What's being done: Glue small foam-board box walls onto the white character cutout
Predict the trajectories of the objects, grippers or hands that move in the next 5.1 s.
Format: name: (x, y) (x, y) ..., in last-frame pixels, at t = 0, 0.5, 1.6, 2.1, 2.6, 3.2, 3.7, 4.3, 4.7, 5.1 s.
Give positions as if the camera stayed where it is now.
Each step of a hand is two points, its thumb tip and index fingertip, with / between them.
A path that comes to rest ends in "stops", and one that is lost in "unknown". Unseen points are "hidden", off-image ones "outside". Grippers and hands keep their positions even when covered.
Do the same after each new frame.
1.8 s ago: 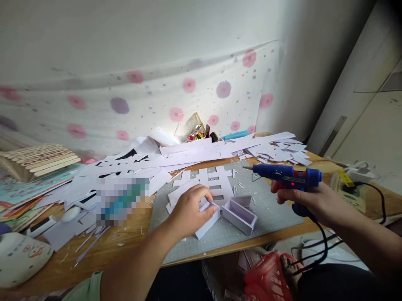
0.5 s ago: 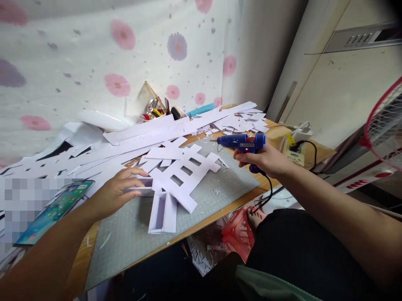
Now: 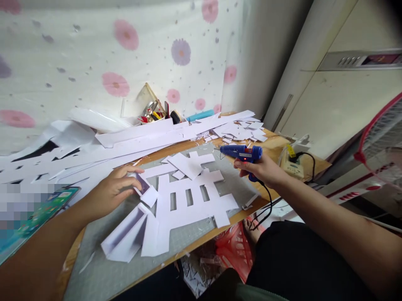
blue hot glue gun: (245, 154) (238, 157) (240, 161) stops
right hand: (234, 164)/(238, 164) (231, 165)/(238, 166) (150, 265)/(144, 237) (150, 258)/(147, 237) (148, 256)/(146, 237) (148, 256)/(146, 236) (150, 256)/(146, 236) (143, 265)/(142, 225) (144, 261)/(142, 225) (145, 261)/(143, 225)

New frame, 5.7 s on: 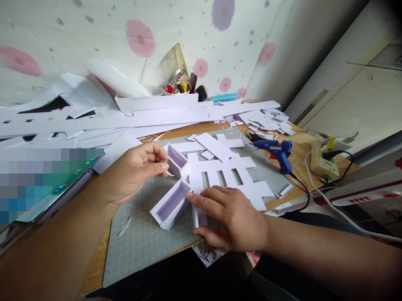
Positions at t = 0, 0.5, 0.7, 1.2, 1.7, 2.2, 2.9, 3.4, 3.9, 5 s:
left hand: (171, 166)/(167, 161) (166, 161)/(165, 153) (165, 150)/(156, 144) (158, 143)/(162, 143) (127, 230)/(115, 234) (123, 197)/(121, 202) (126, 197)/(122, 201) (123, 225)/(129, 220) (145, 174)/(141, 177) (161, 147)/(167, 148)

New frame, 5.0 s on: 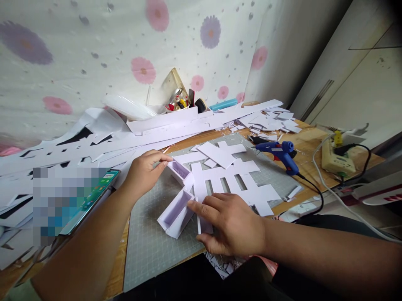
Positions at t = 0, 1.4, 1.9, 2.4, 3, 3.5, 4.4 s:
left hand: (166, 161)/(172, 161) (165, 162)/(174, 158) (164, 163)/(174, 156) (177, 173)/(178, 176) (192, 209)/(188, 200) (188, 213)/(188, 201) (190, 217)/(190, 209)
right hand: (199, 238)/(187, 206) (198, 238)/(186, 205) (199, 238)/(187, 205) (199, 238)/(187, 205) (204, 239)/(197, 211) (194, 246)/(197, 206) (194, 241)/(193, 206)

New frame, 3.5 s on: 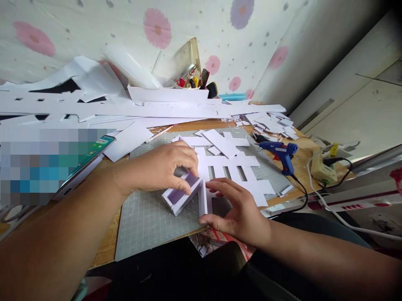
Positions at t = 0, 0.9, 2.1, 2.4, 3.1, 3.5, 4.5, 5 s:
left hand: (193, 192)/(194, 181) (195, 196)/(196, 188) (193, 190)/(202, 194) (193, 191)/(203, 194) (193, 187)/(208, 193) (190, 190)/(202, 195) (189, 188)/(195, 188) (187, 189)/(202, 189)
right hand: (198, 223)/(204, 186) (198, 219)/(199, 186) (201, 216)/(199, 188) (203, 214)/(198, 188) (203, 213)/(201, 189) (202, 214)/(200, 189) (204, 214)/(199, 194) (203, 215)/(198, 198)

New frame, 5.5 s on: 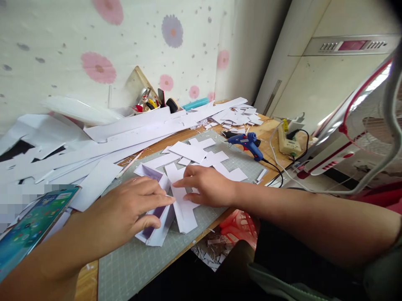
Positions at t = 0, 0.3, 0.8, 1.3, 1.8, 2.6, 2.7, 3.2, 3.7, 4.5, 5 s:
white foam-board character cutout with box walls: (180, 194) (179, 187) (180, 196) (178, 186) (176, 186) (173, 185) (173, 185) (174, 188) (173, 186) (176, 186) (179, 187)
left hand: (161, 215)/(174, 207) (160, 217)/(175, 205) (158, 215)/(174, 205) (158, 217)/(174, 204) (155, 215)/(173, 207) (155, 221)/(175, 213) (155, 220)/(175, 214) (156, 216)/(175, 211) stops
right hand: (186, 198)/(174, 189) (201, 138)/(204, 143) (165, 195)/(173, 197) (215, 101)/(226, 109) (170, 130)/(182, 134) (162, 161)/(139, 172) (156, 159)/(138, 165) (144, 173)/(139, 179) (165, 166)/(156, 171) (195, 161)/(189, 166) (190, 180)/(185, 181)

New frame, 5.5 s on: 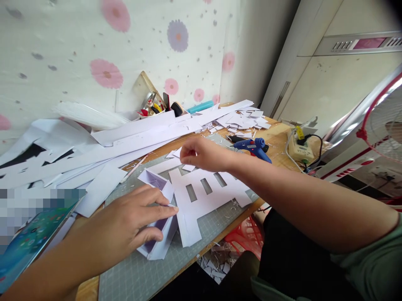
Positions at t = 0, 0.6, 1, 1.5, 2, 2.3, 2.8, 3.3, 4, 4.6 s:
left hand: (160, 227)/(177, 217) (157, 229)/(180, 219) (158, 231)/(179, 222) (156, 228)/(181, 222) (159, 229)/(179, 222) (155, 214)/(166, 207) (145, 191)/(138, 191) (140, 181)/(139, 188) (142, 173)/(147, 172) (141, 176)/(151, 174)
right hand: (182, 162)/(183, 165) (106, 116)/(113, 120) (135, 160)/(135, 162) (155, 166)/(143, 174) (179, 185)/(171, 192) (178, 223)/(183, 215) (184, 213)/(187, 213) (188, 212)/(188, 213) (190, 213)/(189, 215) (192, 216)/(190, 216)

